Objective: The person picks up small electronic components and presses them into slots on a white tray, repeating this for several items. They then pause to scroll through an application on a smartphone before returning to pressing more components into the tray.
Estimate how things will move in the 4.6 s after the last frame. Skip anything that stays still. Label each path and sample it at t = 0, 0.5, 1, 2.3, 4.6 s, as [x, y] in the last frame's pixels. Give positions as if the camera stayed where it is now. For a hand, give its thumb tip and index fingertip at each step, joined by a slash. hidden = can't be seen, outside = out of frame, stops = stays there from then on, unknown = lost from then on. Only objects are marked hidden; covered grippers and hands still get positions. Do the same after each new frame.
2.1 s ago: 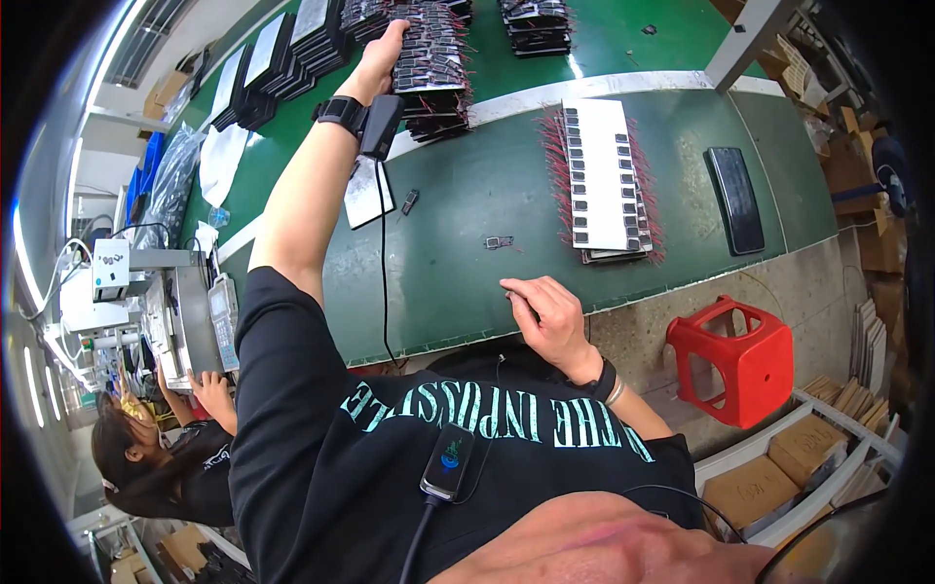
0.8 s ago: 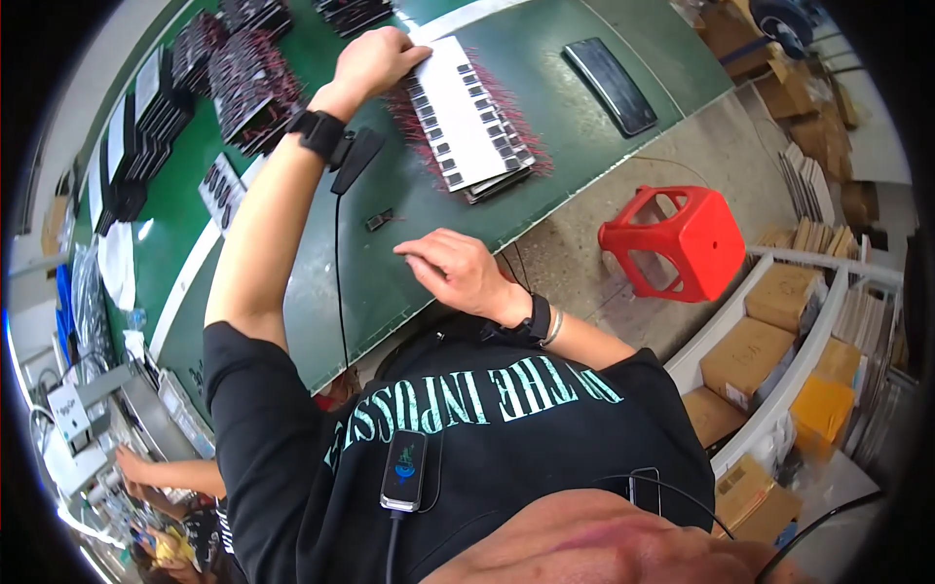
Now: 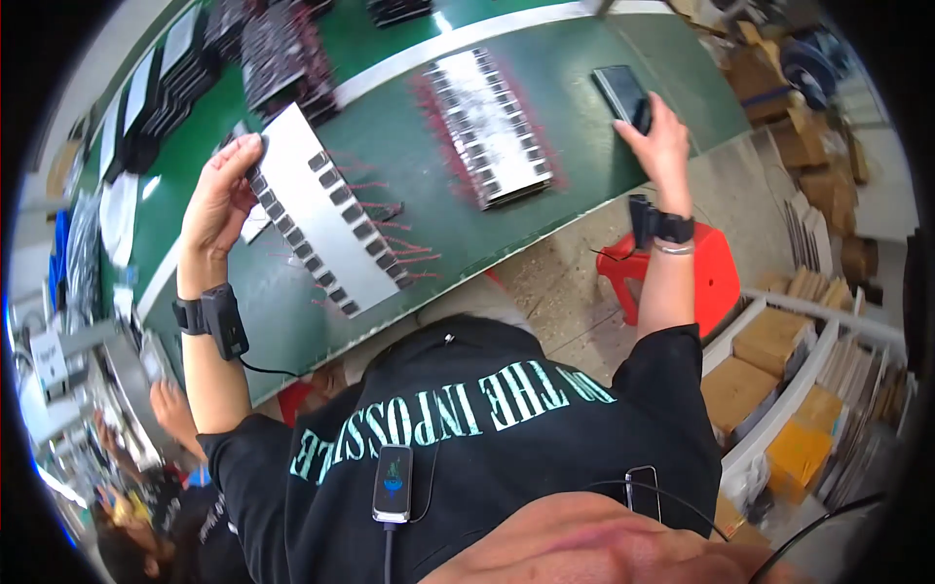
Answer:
white tray of wired components: [321, 212] [313, 296] [320, 296] [312, 303] [312, 303]
smartphone: [624, 99] [644, 99] hidden [658, 105] [613, 147]
left hand: [258, 134]/[273, 131] [264, 248]/[272, 247] [277, 241]/[270, 239] [255, 307]/[242, 290] unknown
right hand: [622, 123]/[656, 96] [625, 119]/[675, 88] unknown

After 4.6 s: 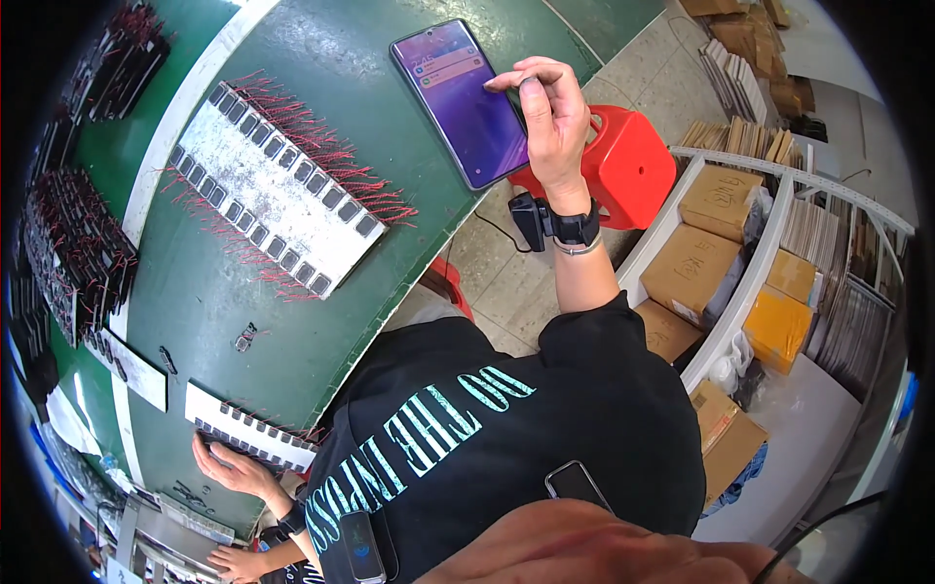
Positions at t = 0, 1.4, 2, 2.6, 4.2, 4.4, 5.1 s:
right hand: [523, 83]/[520, 71] [612, 142]/[575, 154] [600, 167]/[568, 174] [596, 158]/[559, 164] [565, 113]/[563, 88] [560, 104]/[565, 70] [596, 130]/[572, 114]

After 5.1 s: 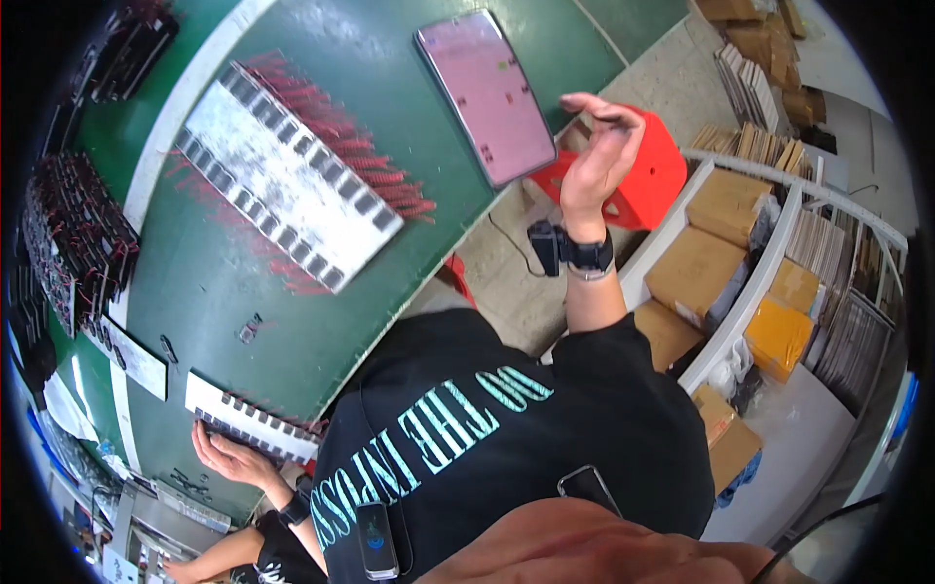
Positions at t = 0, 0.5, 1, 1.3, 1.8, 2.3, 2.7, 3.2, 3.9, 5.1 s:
right hand: [620, 134]/[595, 115] [618, 159]/[594, 157] [613, 167]/[593, 155] [603, 175]/[574, 171] [591, 171]/[570, 166] [584, 68]/[558, 61] [524, 41]/[512, 27] [533, 49]/[531, 18] [457, 130]/[527, 21] [490, 173]/[568, 68]

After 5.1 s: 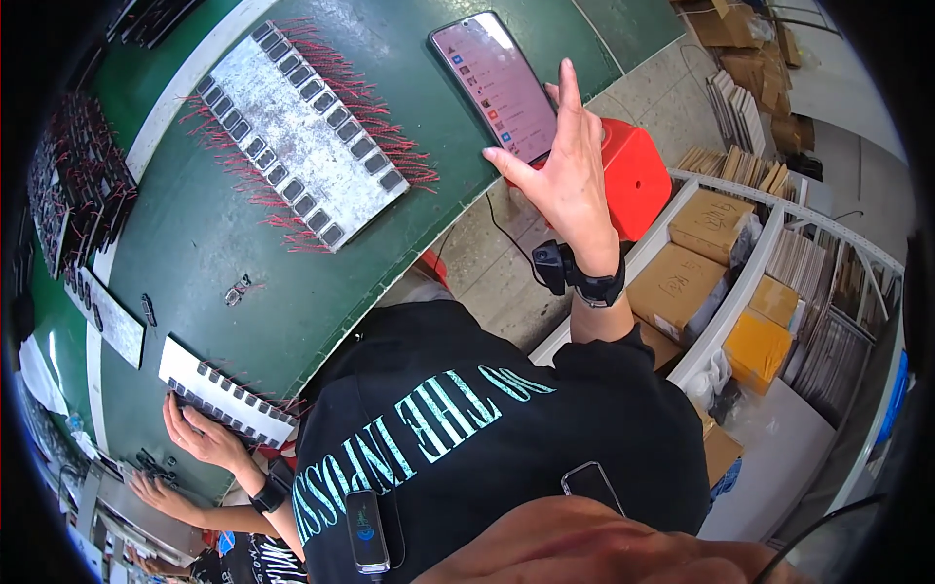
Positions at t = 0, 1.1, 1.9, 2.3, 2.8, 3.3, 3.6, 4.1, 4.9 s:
smartphone: [497, 91] [515, 46] [500, 29] [512, 36] stops
left hand: [186, 409]/[170, 397] [187, 408]/[172, 396] [188, 401]/[175, 384] [193, 436]/[181, 427] [180, 477]/[168, 474] [154, 442]/[134, 440] [158, 428]/[136, 419] [153, 413]/[134, 406] [154, 429]/[143, 424]
right hand: [490, 158]/[571, 67] [511, 101]/[583, 31] [464, 118]/[499, 56] [214, 324]/[200, 321] [210, 343]/[202, 341] [217, 337]/[204, 335] [212, 356]/[206, 352] [205, 383]/[192, 372] [219, 396]/[204, 385]

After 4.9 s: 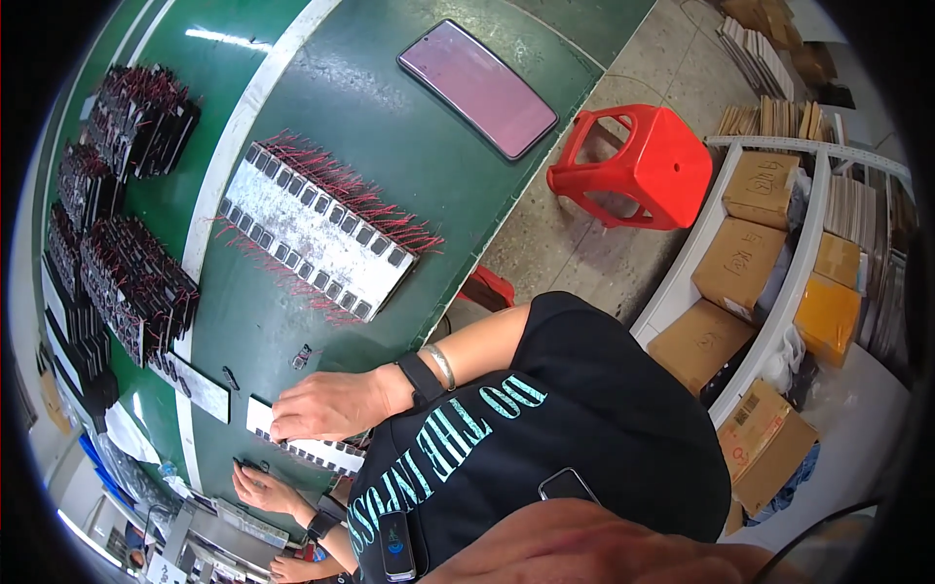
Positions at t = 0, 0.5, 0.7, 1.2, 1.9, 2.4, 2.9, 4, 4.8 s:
small black component: [280, 441] [280, 442] [280, 442] [281, 442] [284, 441] [280, 439] hidden [562, 82] [542, 15]
small black component: hidden [238, 461] [240, 460] [240, 463] [229, 465] [217, 470] [228, 463] [238, 460] [242, 460]
left hand: [245, 469]/[234, 465] [245, 467]/[236, 463] [247, 463]/[237, 462] [244, 462]/[239, 464] [232, 467]/[219, 462] [224, 467]/[209, 463] [230, 467]/[220, 460] [247, 462]/[236, 460] [253, 460]/[240, 457]
right hand: [299, 444]/[285, 437] [298, 444]/[287, 436] [299, 444]/[287, 436] [300, 449]/[288, 436] [301, 445]/[290, 434] [296, 446]/[287, 435] [335, 448]/[327, 438] [563, 87]/[566, 81] [542, 21]/[543, 13]

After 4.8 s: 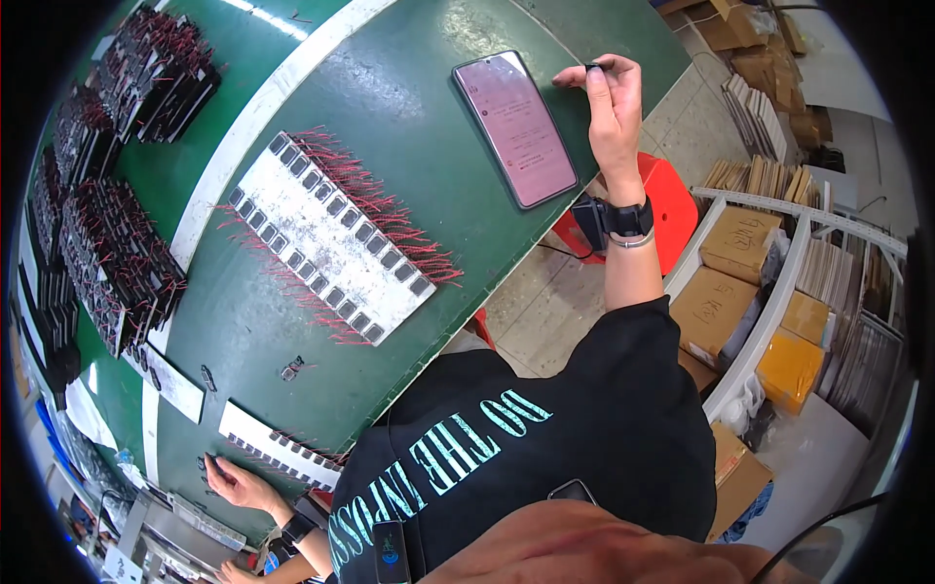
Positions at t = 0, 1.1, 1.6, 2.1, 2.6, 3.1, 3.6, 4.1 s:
small black component: [593, 66] [598, 167] [577, 150] [544, 83] [524, 76] [609, 152] [588, 186] [604, 175]
right hand: [592, 71]/[594, 63] [604, 175]/[607, 159] [584, 154]/[582, 136] [550, 91]/[550, 79] [537, 80]/[535, 65] [604, 168]/[602, 153] [591, 192]/[593, 177] [604, 183]/[607, 170]

